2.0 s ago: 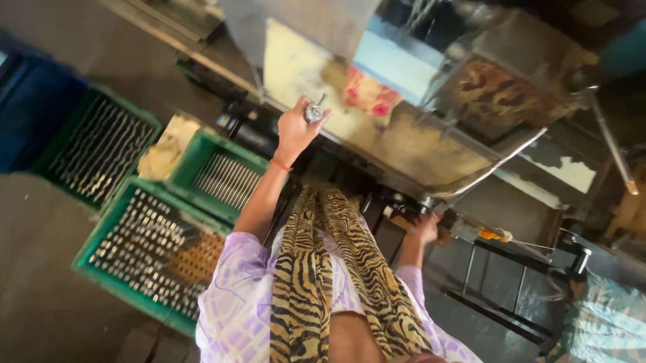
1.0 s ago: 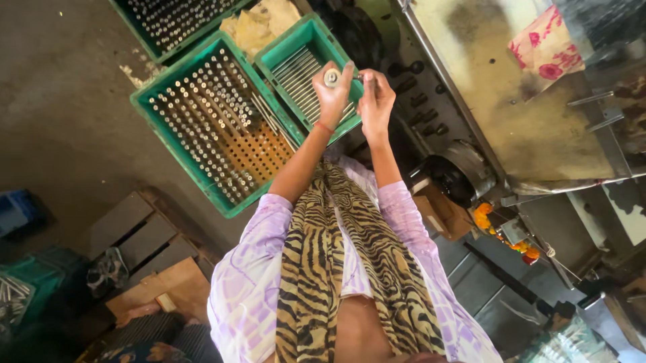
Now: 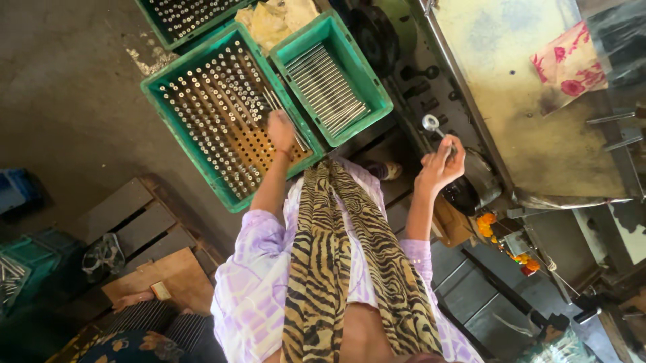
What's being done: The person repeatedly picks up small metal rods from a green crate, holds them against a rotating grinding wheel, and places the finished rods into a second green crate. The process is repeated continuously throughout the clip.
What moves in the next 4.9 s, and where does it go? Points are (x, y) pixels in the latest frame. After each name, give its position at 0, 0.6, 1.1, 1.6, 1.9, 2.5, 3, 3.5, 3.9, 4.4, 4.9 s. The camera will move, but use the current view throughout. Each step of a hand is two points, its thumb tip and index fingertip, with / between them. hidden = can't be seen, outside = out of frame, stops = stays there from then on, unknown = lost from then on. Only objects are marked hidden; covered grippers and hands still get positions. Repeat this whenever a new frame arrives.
steel clamp ring with screw: (433, 124) (416, 123) (415, 114) (420, 120) (428, 121) (437, 132) (443, 145) (426, 142) (319, 110) (424, 72) outside
steel rod: (293, 131) (306, 111) (394, 133) (413, 125) (401, 138) (412, 148) (412, 167) (396, 165) (326, 132) (408, 107) (610, 90)
small dark socket key: hidden hidden hidden (436, 135) (444, 141) (450, 162) (459, 173) (439, 163) (423, 193) (505, 162) hidden
left hand: (291, 100)/(289, 94) (315, 97)/(315, 98) (419, 118)/(420, 103) (436, 135)/(432, 123) (442, 131)/(436, 129) (454, 148)/(451, 142) (460, 157)/(451, 154) (436, 146)/(431, 147) (322, 93)/(319, 107) (428, 59)/(419, 73) outside
right hand: (448, 139)/(447, 136) (430, 136)/(431, 132) (433, 130)/(433, 123) (450, 136)/(431, 146) (446, 140)/(448, 139) (444, 165)/(438, 167) (457, 183)/(465, 193) (436, 170)/(436, 179) (415, 183)/(417, 190) (500, 158)/(500, 167) outside

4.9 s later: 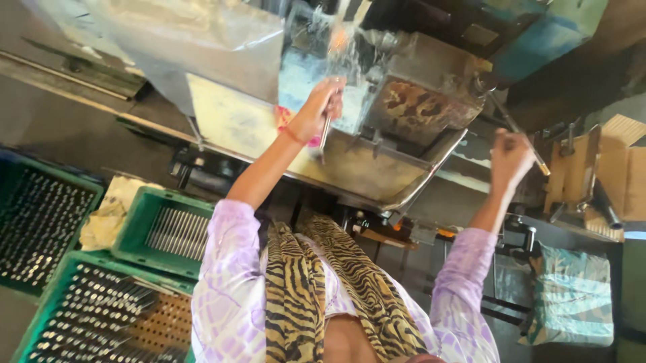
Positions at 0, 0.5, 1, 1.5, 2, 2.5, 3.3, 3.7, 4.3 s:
steel clamp ring with screw: (336, 83) hidden hidden hidden hidden hidden outside (326, 13) (321, 3)
steel clamp ring with screw: hidden hidden hidden hidden hidden (324, 9) outside (334, 13) (312, 13)
steel rod: (327, 126) (357, 56) (353, 57) (349, 56) (350, 53) (349, 50) (358, 18) (346, 30) (345, 16)
steel rod: hidden hidden hidden hidden hidden (346, 18) (365, 22) (353, 30) (334, 24)
long steel lever: (519, 133) (516, 120) stops
left hand: (346, 77)/(340, 80) outside/(335, 6) (351, 8)/(336, 11) (350, 6)/(343, 11) (347, 10)/(344, 7) (341, 2)/outside outside (355, 3)/(338, 2) outside
right hand: (500, 124)/(504, 134) (552, 125)/(548, 138) (559, 129)/(548, 150) (557, 131)/(548, 150) stops

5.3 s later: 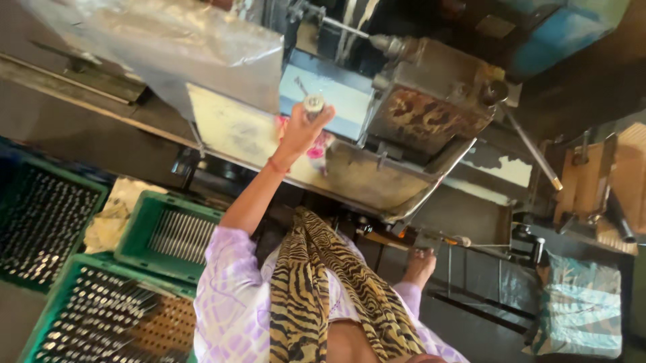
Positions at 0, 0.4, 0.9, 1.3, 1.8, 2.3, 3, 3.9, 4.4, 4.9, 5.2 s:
steel clamp ring with screw: (312, 102) (231, 186) (163, 252) (156, 275) (161, 244) (256, 237) (238, 249) (197, 262) (211, 264) (218, 280) (209, 276)
steel rod: (314, 105) (228, 189) (162, 251) (153, 278) (193, 257) hidden hidden hidden hidden hidden hidden
steel rod: hidden hidden hidden hidden hidden (149, 321) (146, 320) (188, 300) (201, 285) (189, 312) (186, 325)
small dark socket key: hidden hidden hidden hidden hidden hidden hidden hidden hidden (246, 263) (236, 282)
left hand: (336, 107)/(332, 115) (244, 192)/(223, 188) (174, 232)/(177, 250) (163, 256)/(159, 275) (199, 247)/(193, 251) (119, 306)/(114, 312) (120, 290)/(130, 293) (193, 268)/(193, 249) (214, 271)/(216, 254) (216, 306)/(203, 299) (218, 280)/(218, 278)
right hand: (430, 244)/(418, 239) (386, 232)/(380, 220) (190, 243)/(191, 254) (176, 254)/(175, 260) (181, 245)/(183, 238) (269, 246)/(276, 237) (253, 255)/(255, 247) (219, 267)/(219, 257) (231, 273)/(230, 268) (254, 255)/(246, 274) (231, 283)/(242, 277)

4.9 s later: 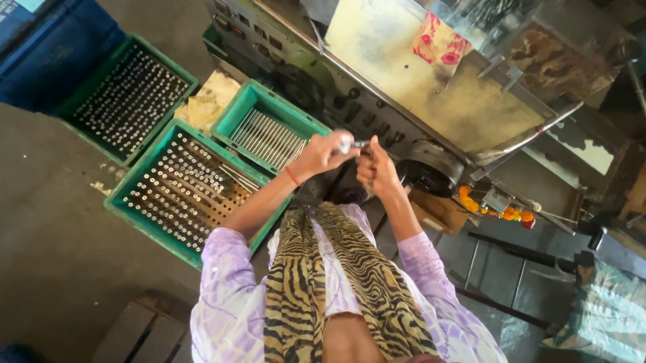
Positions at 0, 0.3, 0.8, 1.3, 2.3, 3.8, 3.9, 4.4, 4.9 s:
steel clamp ring with screw: (348, 144) (347, 135) (366, 144) (377, 149) (345, 133) hidden hidden hidden hidden
steel rod: (340, 148) (324, 167) (360, 149) (356, 182) (323, 161) (459, 30) (458, 29) (463, 27) (465, 20)
long steel lever: (639, 93) (639, 93) (639, 93) (639, 93) (639, 93) outside stops
small dark socket key: (364, 145) (366, 149) (389, 159) (401, 177) (406, 156) hidden hidden hidden hidden
left hand: (358, 154)/(347, 146) (360, 136)/(355, 138) (385, 150)/(376, 146) (394, 156)/(386, 151) (361, 136)/(353, 133) outside outside outside outside
right hand: (375, 139)/(362, 155) (362, 147)/(371, 147) (383, 160)/(388, 156) (394, 194)/(391, 196) (395, 157)/(413, 170) outside outside/(645, 191) outside outside

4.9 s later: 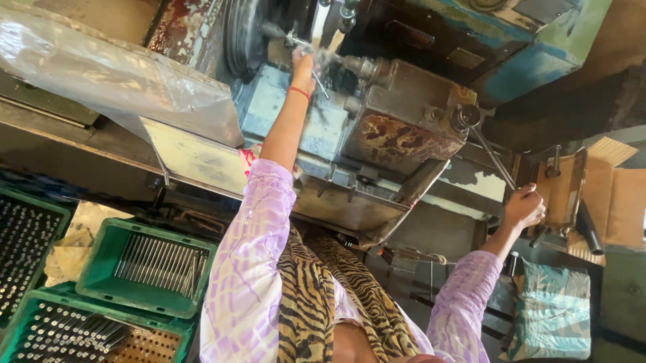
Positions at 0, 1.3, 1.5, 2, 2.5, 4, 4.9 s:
steel clamp ring with screw: (293, 38) (295, 41) (302, 43) (284, 38) (285, 39) (172, 232) (205, 189)
steel rod: (316, 48) (316, 58) (321, 64) (307, 50) (309, 49) (149, 256) (195, 255)
steel rod: (319, 83) (322, 56) (329, 66) (316, 50) (317, 49) hidden hidden
left hand: (318, 37)/(305, 24) (325, 34)/(303, 28) (329, 37)/(311, 32) (315, 28)/(287, 19) (311, 21)/(287, 21) (180, 213)/(183, 233) (218, 230)/(210, 219)
right hand: (538, 175)/(527, 190) (541, 177)/(529, 190) (541, 175)/(530, 188) (540, 174)/(529, 187) (545, 183)/(524, 193) (200, 214)/(204, 223) (228, 197)/(229, 190)

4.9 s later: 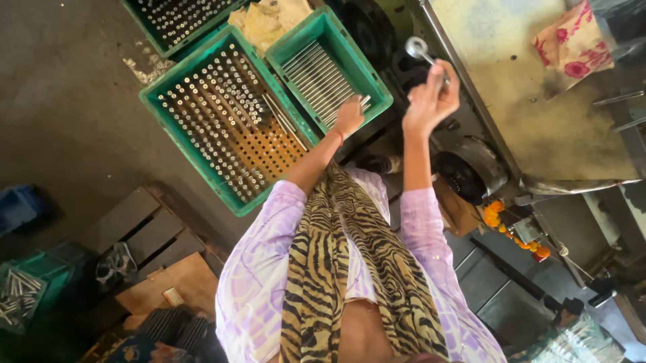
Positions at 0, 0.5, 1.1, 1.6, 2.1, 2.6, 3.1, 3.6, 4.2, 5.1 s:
steel clamp ring with screw: (418, 48) (421, 139) (405, 115) (402, 103) (406, 122) (410, 119) (421, 135) (420, 132) (411, 139) (308, 80)
steel rod: (358, 104) (318, 100) (318, 100) (318, 100) (318, 100) (318, 100) (318, 100) (318, 100) (318, 100) hidden
steel rod: hidden (289, 136) (349, 103) (377, 129) (398, 125) (403, 122) (414, 138) (385, 154) (397, 145) (315, 106)
small dark socket key: hidden hidden hidden hidden (420, 130) (427, 142) (437, 157) (429, 156) (423, 166) (436, 168)
left hand: (371, 100)/(369, 86) (290, 121)/(291, 124) (345, 103)/(343, 85) (400, 112)/(409, 96) (409, 138)/(412, 118) (428, 130)/(423, 124) (440, 145)/(435, 138) (428, 137)/(424, 138) (425, 149)/(419, 145) (308, 59)/(307, 77)
right hand: (434, 71)/(435, 65) (432, 152)/(432, 150) (417, 130)/(418, 126) (419, 124)/(420, 116) (434, 128)/(412, 139) (426, 141)/(432, 139) (441, 159)/(441, 150) (420, 168)/(419, 173) (424, 176)/(426, 189) (432, 160)/(425, 172)

